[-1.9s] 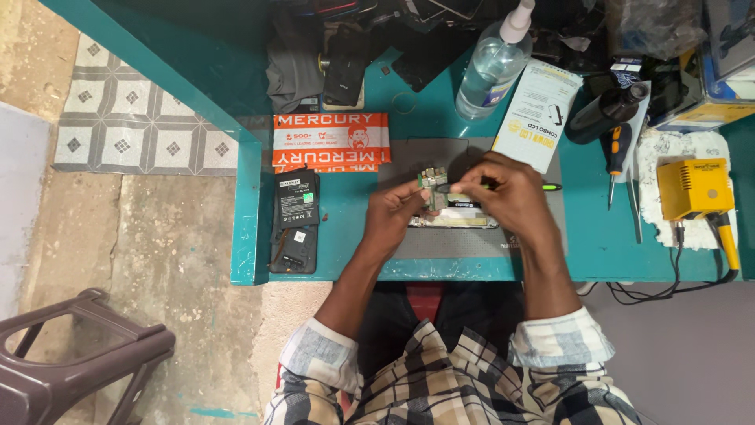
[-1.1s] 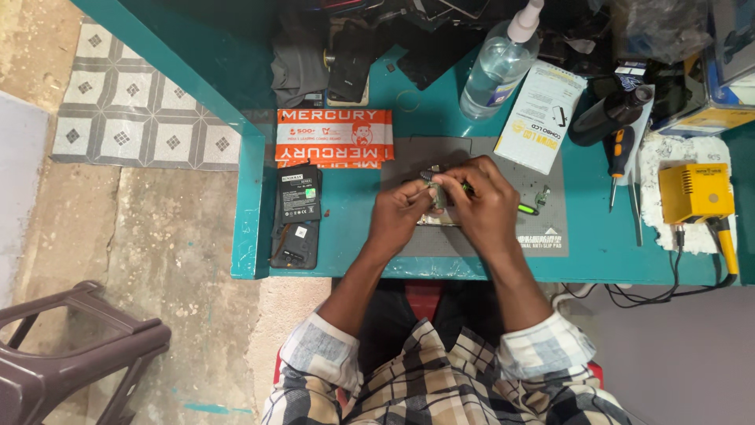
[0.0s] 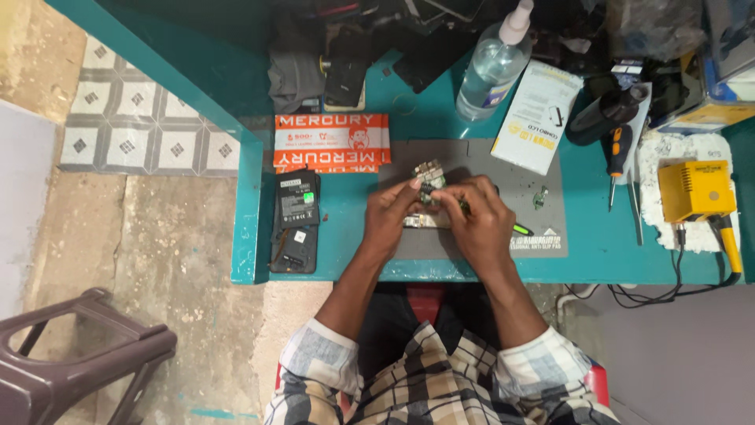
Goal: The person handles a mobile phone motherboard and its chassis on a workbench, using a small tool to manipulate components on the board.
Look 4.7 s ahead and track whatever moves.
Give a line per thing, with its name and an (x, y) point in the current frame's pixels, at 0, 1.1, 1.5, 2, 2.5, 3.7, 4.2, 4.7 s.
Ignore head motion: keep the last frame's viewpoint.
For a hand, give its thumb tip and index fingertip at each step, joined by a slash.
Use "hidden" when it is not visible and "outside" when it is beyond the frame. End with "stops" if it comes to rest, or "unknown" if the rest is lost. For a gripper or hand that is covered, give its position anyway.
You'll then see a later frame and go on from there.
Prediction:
green and black toothbrush: (484, 213) (489, 214) (491, 213) (479, 209) (494, 208) (497, 218) (503, 195) (504, 188)
left hand: (417, 182)/(434, 184) (409, 173)/(419, 183) (409, 179)/(421, 182) (415, 184)/(429, 183) (406, 180)/(421, 174) (422, 189)/(429, 180) stops
right hand: (438, 195)/(445, 192) (446, 201)/(456, 198) (459, 185)/(465, 186) (450, 186)/(461, 190) (464, 204)/(477, 186) (460, 205)/(459, 182) (467, 208)/(449, 199) (471, 204)/(454, 195)

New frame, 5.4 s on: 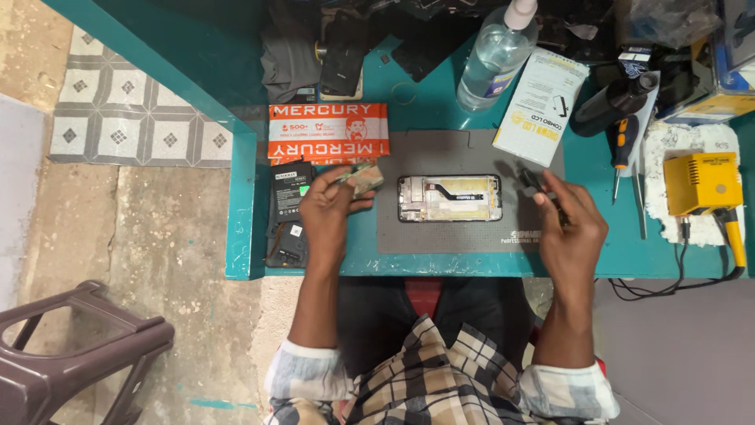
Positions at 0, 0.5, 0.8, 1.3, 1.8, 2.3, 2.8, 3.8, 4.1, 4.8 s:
phone motherboard: (362, 179) (363, 187) (360, 184) (361, 184) (366, 185) (405, 206) (410, 214) (412, 215) (414, 214) (422, 218)
green and black toothbrush: (558, 213) (537, 173) (523, 145) (520, 147) (489, 179) (478, 226) (484, 235) (493, 235) (495, 232) (506, 230)
left hand: (351, 180)/(352, 168) (351, 188)/(350, 178) (344, 185)/(348, 175) (338, 181)/(350, 174) (343, 183)/(355, 172) (379, 203)/(394, 189) (387, 209)/(401, 195) (388, 208)/(403, 197) (390, 210)/(403, 197) (400, 221)/(408, 208)
right hand: (538, 196)/(547, 172) (510, 144)/(509, 129) (488, 124)/(493, 116) (493, 125)/(493, 119) (456, 165)/(444, 160) (431, 219)/(428, 216) (430, 231)/(431, 225) (446, 225)/(431, 223) (448, 223)/(432, 219) (455, 225)/(441, 217)

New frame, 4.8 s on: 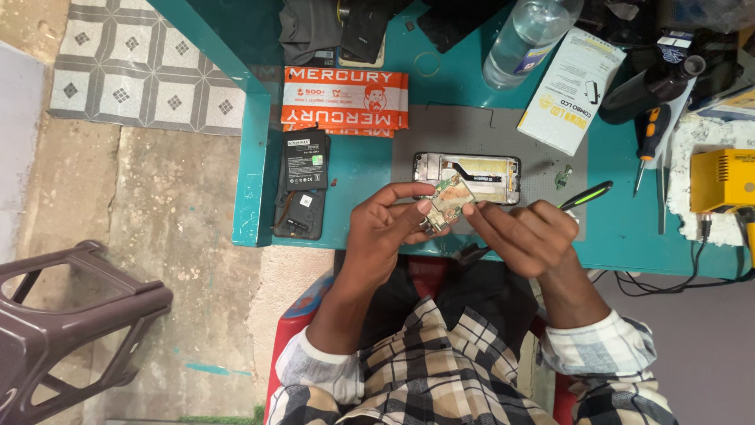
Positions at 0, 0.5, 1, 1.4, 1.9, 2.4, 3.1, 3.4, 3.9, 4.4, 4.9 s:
green and black toothbrush: (537, 221) (536, 221) (518, 222) (516, 244) (514, 243) (519, 239) (518, 237) (515, 235) (511, 233) (510, 233) (537, 210)
left hand: (424, 203)/(432, 190) (412, 202)/(428, 193) (413, 204)/(430, 194) (423, 211)/(434, 199) (425, 213)/(440, 202) (424, 211)/(437, 201) (427, 215)/(440, 204) (431, 218)/(441, 203) (429, 215)/(434, 200) (431, 214)/(435, 200) (421, 202)/(423, 185)
right hand: (481, 211)/(468, 202) (479, 209)/(472, 202) (486, 201)/(494, 183) (486, 221)/(479, 214) (483, 218)/(480, 215) (490, 214)/(480, 215) (485, 213)/(477, 216) (480, 213)/(478, 214) (480, 209)/(472, 211) (474, 212)/(474, 212) (515, 199)/(512, 185)

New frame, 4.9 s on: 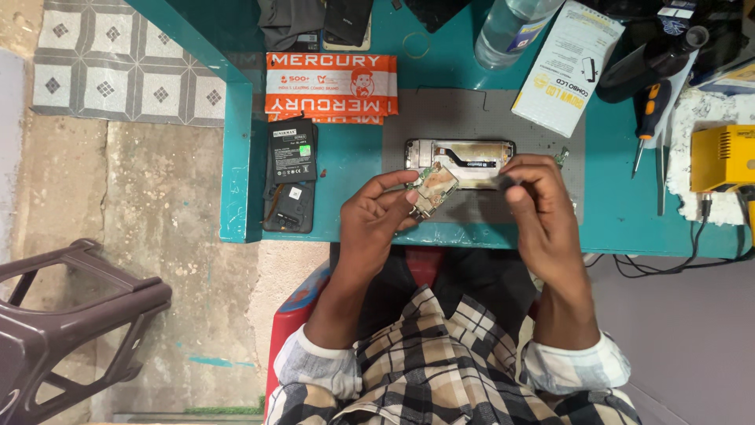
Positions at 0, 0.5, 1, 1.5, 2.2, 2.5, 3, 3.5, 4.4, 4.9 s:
phone motherboard: (431, 190) (435, 195) (430, 191) (435, 191) (418, 179) (414, 176) (416, 178) (418, 180) (421, 182) (423, 188)
green and black toothbrush: (533, 201) (526, 186) (542, 181) (534, 186) (605, 179) (598, 189) (552, 175) (547, 172) (546, 182) (546, 182)
left hand: (412, 194)/(415, 175) (416, 198)/(423, 180) (409, 192)/(417, 175) (417, 193)/(423, 174) (401, 180)/(407, 166) (397, 180)/(400, 165) (399, 183)/(401, 167) (401, 183)/(404, 167) (405, 184)/(408, 167) (408, 185)/(416, 170)
right hand: (509, 190)/(507, 174) (474, 202)/(467, 190) (499, 182)/(496, 171) (487, 183)/(483, 170) (572, 155)/(581, 137) (573, 160)/(586, 152) (521, 159)/(524, 145) (514, 168)/(512, 154) (477, 184)/(486, 174) (446, 195)/(446, 190)

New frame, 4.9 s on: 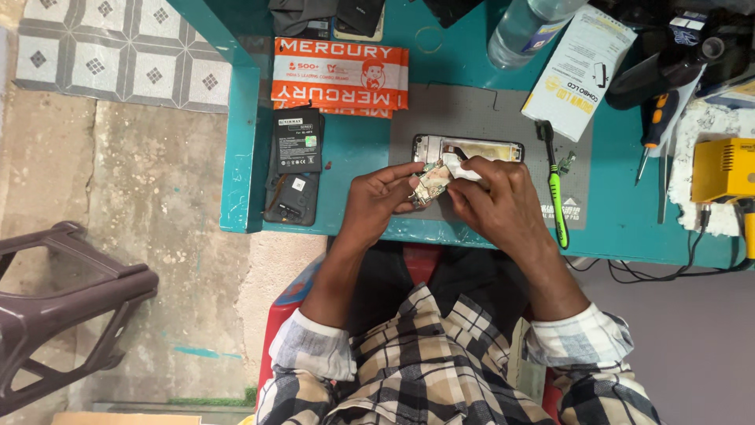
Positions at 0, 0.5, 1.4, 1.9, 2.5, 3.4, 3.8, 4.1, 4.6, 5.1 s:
right hand: (453, 191)/(455, 186) (453, 199)/(452, 187) (449, 191)/(452, 181) (452, 191)/(455, 180) (447, 192)/(458, 176) (456, 186)/(466, 172) (446, 195)/(446, 191) (447, 193)/(444, 195) stops

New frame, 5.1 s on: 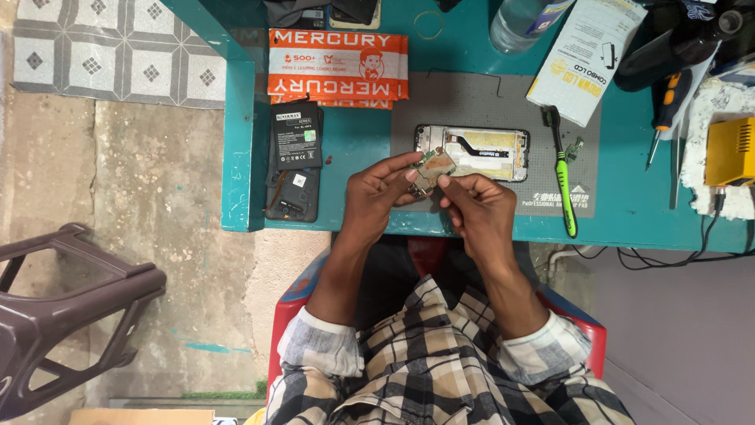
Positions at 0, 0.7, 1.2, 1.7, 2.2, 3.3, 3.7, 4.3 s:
left hand: (412, 174)/(418, 155) (409, 170)/(417, 154) (410, 172)/(417, 158) (411, 173)/(417, 158) (411, 174)/(418, 158) (419, 177)/(420, 157) (433, 181)/(420, 155) (430, 179)/(416, 154)

